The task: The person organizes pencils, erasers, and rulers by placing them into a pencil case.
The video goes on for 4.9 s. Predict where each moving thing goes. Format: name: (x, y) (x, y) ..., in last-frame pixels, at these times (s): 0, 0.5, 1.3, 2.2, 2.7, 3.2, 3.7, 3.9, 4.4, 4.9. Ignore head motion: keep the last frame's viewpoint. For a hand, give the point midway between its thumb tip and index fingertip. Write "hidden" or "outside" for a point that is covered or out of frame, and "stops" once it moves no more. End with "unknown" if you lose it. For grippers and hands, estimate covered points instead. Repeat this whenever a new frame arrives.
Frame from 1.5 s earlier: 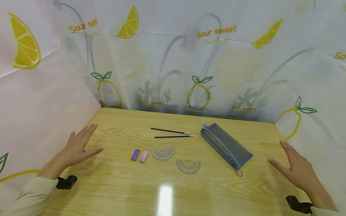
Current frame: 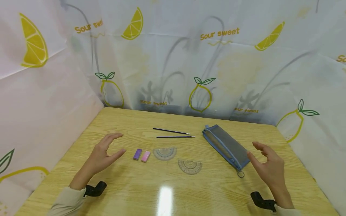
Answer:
left hand: (120, 144) (127, 150) (131, 154) (133, 155) (135, 155) (135, 155) (135, 155) (135, 155) (134, 153) (134, 151)
right hand: (249, 149) (240, 153) (232, 158) (232, 159) (233, 157) (234, 155) (235, 153) (235, 152) (236, 151) (239, 149)

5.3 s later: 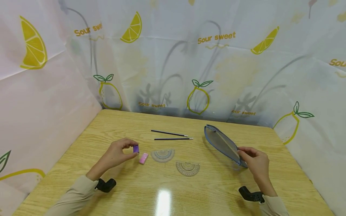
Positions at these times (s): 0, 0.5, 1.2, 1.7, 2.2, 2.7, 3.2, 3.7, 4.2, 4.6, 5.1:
purple eraser: (136, 149) (142, 148) (151, 147) (159, 146) (167, 145) (173, 144) (178, 144) (185, 141) (194, 138) (200, 138) (205, 139)
left hand: (134, 150) (140, 149) (150, 149) (158, 148) (166, 148) (172, 146) (176, 145) (184, 142) (193, 140) (199, 139) (205, 141)

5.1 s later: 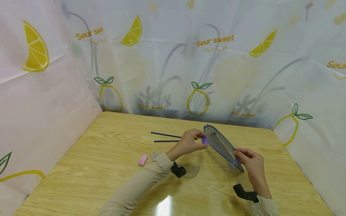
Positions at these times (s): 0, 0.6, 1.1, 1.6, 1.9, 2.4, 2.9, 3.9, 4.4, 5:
purple eraser: (204, 140) (211, 144) (216, 143) (219, 145) (221, 146) (223, 150) (223, 151) stops
left hand: (204, 142) (211, 145) (216, 144) (219, 147) (220, 149) (220, 153) (220, 155) (217, 150) (213, 148) (216, 145)

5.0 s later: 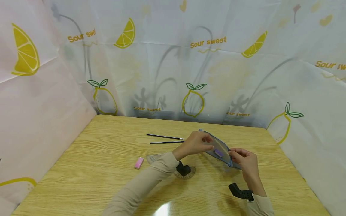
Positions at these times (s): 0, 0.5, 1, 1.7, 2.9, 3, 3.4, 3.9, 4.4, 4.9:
left hand: (211, 146) (207, 145) (201, 146) (189, 148) (159, 146) (157, 147) (145, 148) (137, 155) (136, 162) (137, 165)

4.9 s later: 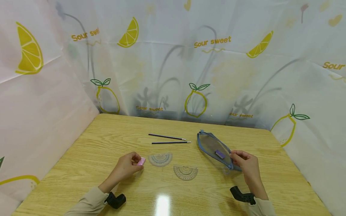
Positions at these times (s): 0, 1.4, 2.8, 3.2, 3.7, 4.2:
pink eraser: (141, 162) (140, 161) (148, 156) (151, 154) (156, 152) (161, 149)
left hand: (139, 165) (135, 163) (143, 158) (146, 156) (150, 153) (156, 151)

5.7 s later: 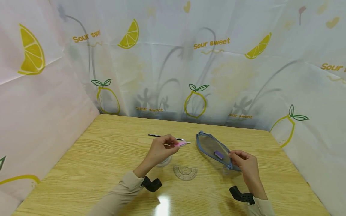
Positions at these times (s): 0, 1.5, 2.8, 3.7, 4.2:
pink eraser: (180, 143) (197, 146) (206, 146) (211, 148) (213, 149)
left hand: (175, 147) (191, 149) (201, 149) (207, 151) (208, 150)

